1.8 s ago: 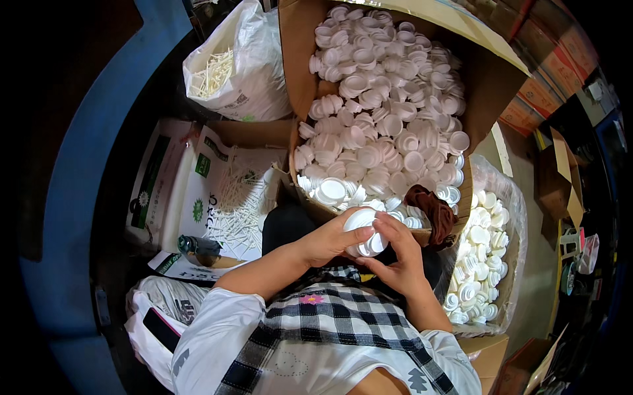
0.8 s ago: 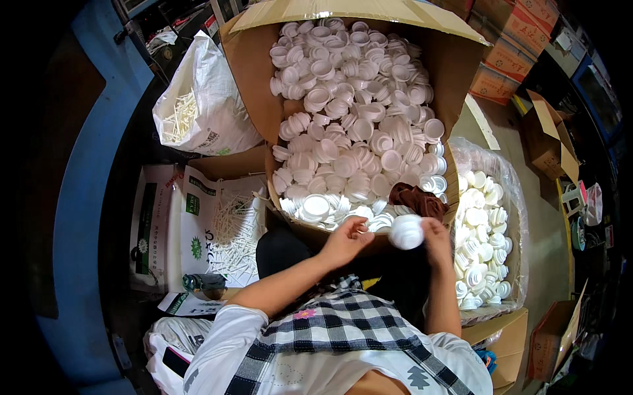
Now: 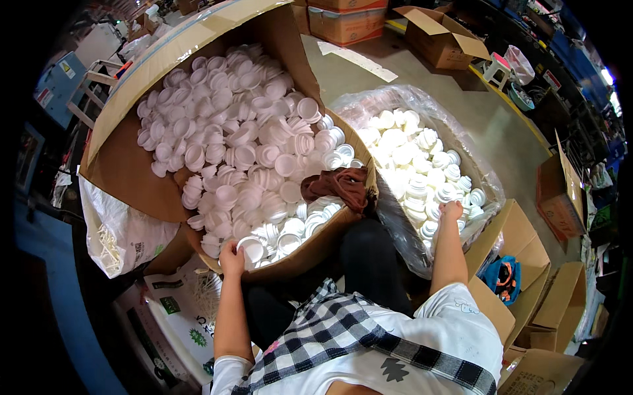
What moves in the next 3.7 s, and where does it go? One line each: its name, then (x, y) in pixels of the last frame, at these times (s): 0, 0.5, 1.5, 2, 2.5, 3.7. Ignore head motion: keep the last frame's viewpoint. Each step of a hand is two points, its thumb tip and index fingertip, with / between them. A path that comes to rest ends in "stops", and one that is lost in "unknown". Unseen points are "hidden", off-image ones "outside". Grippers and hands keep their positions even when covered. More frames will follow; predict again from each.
white round plastic cap: (251, 250) (240, 269) (244, 267) (242, 265) (242, 270) (239, 278)
white ribbed plastic lid top: hidden (344, 155) (281, 222) (274, 251) (266, 252) (259, 264)
left hand: (241, 249)/(236, 245) (229, 269)/(231, 263) (234, 270)/(245, 250) (239, 265)/(247, 245) (235, 267)/(253, 245) (269, 275)/(254, 253)
right hand: (449, 201)/(455, 199) (352, 157)/(356, 149) (286, 212)/(290, 207) (286, 241)/(267, 226) (281, 268)/(271, 233) (277, 290)/(266, 257)

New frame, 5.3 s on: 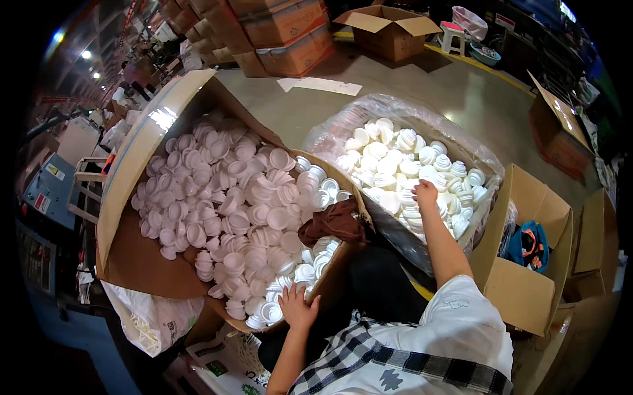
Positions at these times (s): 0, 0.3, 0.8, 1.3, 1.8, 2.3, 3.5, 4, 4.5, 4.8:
left hand: (318, 298)/(303, 288) (318, 298)/(305, 289) (317, 298)/(304, 291) (322, 293)/(306, 287) (328, 286)/(315, 283) (324, 283)/(316, 275) (193, 227)/(184, 228) (233, 239)/(217, 233) (265, 261)/(256, 256) (281, 281)/(268, 271)
right hand: (415, 186)/(417, 181) (420, 221)/(437, 198) (397, 196)/(406, 174) (400, 181)/(404, 174) (333, 228)/(331, 206) (330, 209)/(341, 199) (244, 152)/(249, 141) (247, 211)/(240, 193) (284, 238)/(291, 217) (303, 255)/(296, 233)

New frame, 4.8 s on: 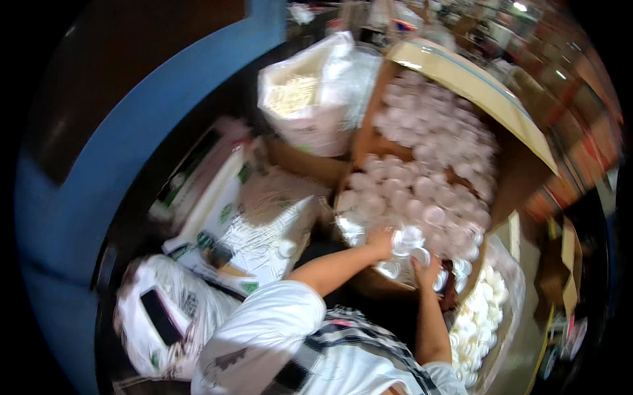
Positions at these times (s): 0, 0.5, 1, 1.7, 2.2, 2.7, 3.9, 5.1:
left hand: (387, 245)/(393, 230) (353, 317)/(360, 305) (350, 327)/(352, 320) (333, 330)/(334, 322) (326, 328)/(327, 320) (329, 314)/(334, 309) (376, 294)/(381, 292) (344, 312)/(347, 309)
right hand: (412, 260)/(429, 250) (415, 263)/(435, 254) (414, 272)/(426, 263) (403, 277)/(407, 285) (403, 281)/(402, 289) (402, 279)/(401, 285) (340, 296)/(343, 298) (350, 295)/(351, 295)

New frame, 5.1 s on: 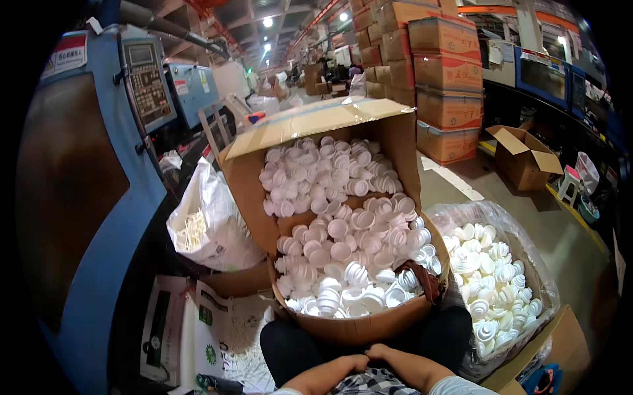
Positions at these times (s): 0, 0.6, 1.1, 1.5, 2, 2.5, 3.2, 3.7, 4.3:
pair of white plastic caps: hidden hidden (277, 355) (277, 355) (274, 344) (269, 315) (273, 343) (263, 322) (291, 285)
left hand: (365, 370)/(367, 366) (330, 361)/(331, 362) (225, 339)/(227, 339) (276, 354)/(270, 356) (283, 351)/(276, 349) (271, 316)/(273, 319) (280, 330)/(281, 334) (272, 318)/(272, 322) (305, 294)/(293, 270)
right hand: (359, 354)/(363, 353) (365, 308)/(363, 311) (310, 295)/(308, 285) (314, 297)/(313, 293) (315, 296)/(314, 294) (313, 295)/(312, 293) (313, 293)/(312, 292) (311, 292)/(310, 290) (313, 302)/(307, 286)

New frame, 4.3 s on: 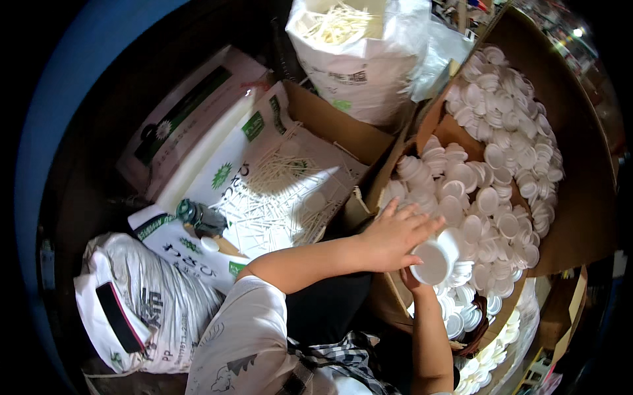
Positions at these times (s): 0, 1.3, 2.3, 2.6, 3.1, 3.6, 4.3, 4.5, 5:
pair of white plastic caps: (274, 279) (274, 279) (419, 219) (443, 264) stops
pair of white plastic caps: (289, 149) (289, 149) (289, 149) (289, 149) (289, 149) (289, 149) (314, 188) (299, 172) (456, 229)
left hand: (418, 257)/(441, 220) (249, 250)/(248, 247) (401, 227)/(412, 194) (305, 154)/(304, 147) (290, 173)/(288, 167) (309, 171)/(304, 162) (313, 200)/(313, 199) (301, 184)/(300, 180) (420, 245)/(437, 241)
right hand: (402, 252)/(415, 228) (480, 268)/(489, 242) (497, 298)/(510, 286) (497, 299)/(511, 280) (488, 284)/(503, 264) (489, 286)/(502, 265) (484, 288)/(494, 264) (493, 294)/(504, 276) (493, 306)/(504, 299)

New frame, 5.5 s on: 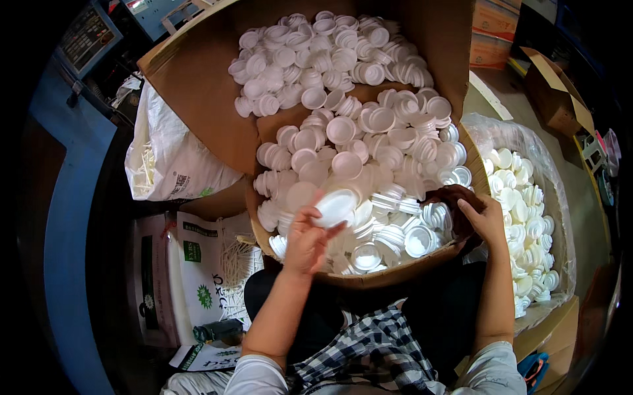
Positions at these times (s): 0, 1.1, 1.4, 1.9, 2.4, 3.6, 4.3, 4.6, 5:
brown cloth: (458, 207) (411, 214) (432, 211) (418, 211) (407, 212) (416, 211) (414, 211) (425, 204) (399, 227)
pair of white plastic caps: (334, 208) (368, 244) (322, 236) (344, 222) (347, 230) hidden hidden hidden hidden
white round plastic cap: hidden hidden hidden hidden hidden hidden (297, 190) (310, 186) (369, 219)
left hand: (325, 232)/(321, 216) (365, 241)/(364, 217) (312, 223)/(311, 211) (343, 230)/(325, 215) (336, 222)/(331, 217) (306, 204)/(292, 181) (309, 202)/(297, 176) (293, 184)/(314, 167) (333, 208)/(375, 203)
right hand: (460, 209)/(468, 205) (439, 189)/(421, 184) (461, 184)/(442, 179) (437, 192)/(424, 187) (424, 195)/(410, 191) (433, 186)/(412, 187) (434, 187)/(417, 186) (449, 188)/(426, 183) (395, 244)/(401, 198)

